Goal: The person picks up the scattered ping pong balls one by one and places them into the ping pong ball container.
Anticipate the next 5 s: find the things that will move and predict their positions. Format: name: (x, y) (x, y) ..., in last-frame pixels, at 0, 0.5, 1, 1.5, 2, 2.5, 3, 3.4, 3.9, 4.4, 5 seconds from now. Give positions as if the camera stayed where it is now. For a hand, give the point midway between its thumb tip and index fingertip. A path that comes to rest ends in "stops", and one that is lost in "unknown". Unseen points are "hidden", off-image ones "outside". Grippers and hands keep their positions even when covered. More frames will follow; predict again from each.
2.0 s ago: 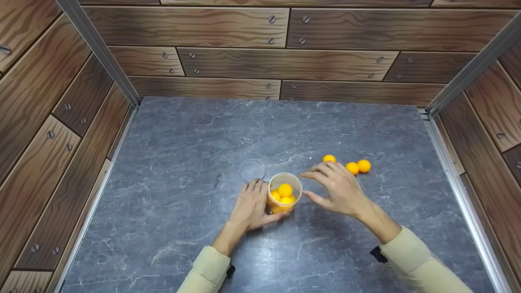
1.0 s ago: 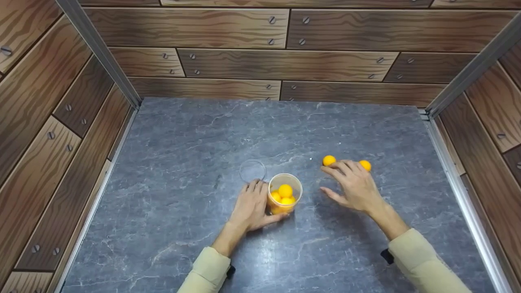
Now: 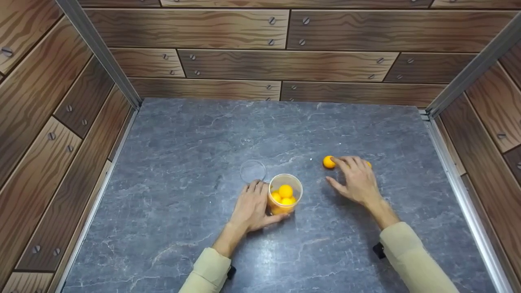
orange ping pong ball: (329, 162) (329, 162) (329, 162) (330, 162) (330, 162) (328, 163) (328, 165) (326, 164) (323, 165) (322, 167) (318, 169)
right hand: (335, 172) (335, 167) (335, 166) (335, 166) (334, 166) (333, 167) (332, 169) (331, 169) (328, 169) (327, 171) (324, 174)

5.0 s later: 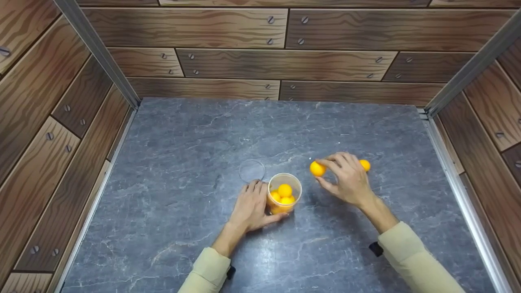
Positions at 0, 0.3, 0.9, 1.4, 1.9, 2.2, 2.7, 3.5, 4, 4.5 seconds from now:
orange ping pong ball: (317, 168) (314, 170) (306, 173) (294, 180) (287, 183) (285, 184) (275, 197) stops
right hand: (323, 173) (320, 173) (312, 176) (299, 183) (293, 187) (291, 188) (293, 188) (308, 189) (321, 188) (334, 182)

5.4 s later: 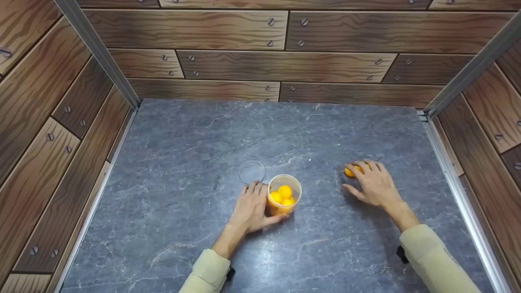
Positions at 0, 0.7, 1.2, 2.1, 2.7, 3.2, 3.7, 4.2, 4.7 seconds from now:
orange ping pong ball: (349, 171) (349, 171) (350, 170) (347, 170) (345, 171) (342, 171) (334, 172) (325, 174) (314, 177)
right hand: (350, 178) (353, 174) (354, 173) (353, 174) (350, 175) (347, 175) (340, 176) (331, 178) (321, 181)

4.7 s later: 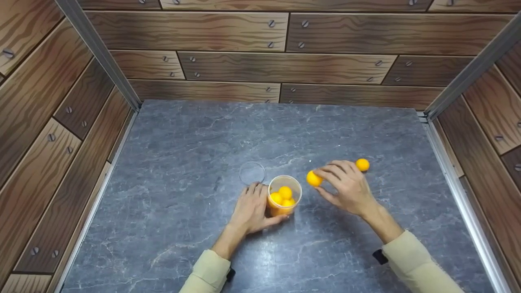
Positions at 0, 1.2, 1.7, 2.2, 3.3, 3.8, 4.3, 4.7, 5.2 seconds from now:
orange ping pong ball: (314, 178) (291, 185) (291, 195) stops
right hand: (321, 182) (298, 190) (296, 190) (310, 186) (342, 173) (351, 170) (356, 169) (360, 168) (363, 168)

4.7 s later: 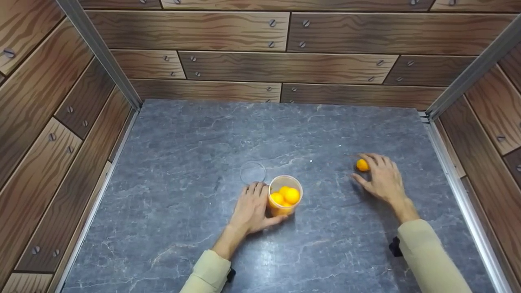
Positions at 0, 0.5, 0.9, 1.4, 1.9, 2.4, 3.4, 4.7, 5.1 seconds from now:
orange ping pong ball: (362, 165) (362, 165) (363, 165) (362, 165) (362, 166) (359, 166) (345, 164) (310, 172) (298, 179)
right hand: (361, 168) (364, 168) (365, 167) (366, 168) (366, 169) (362, 170) (348, 169) (314, 176) (303, 183)

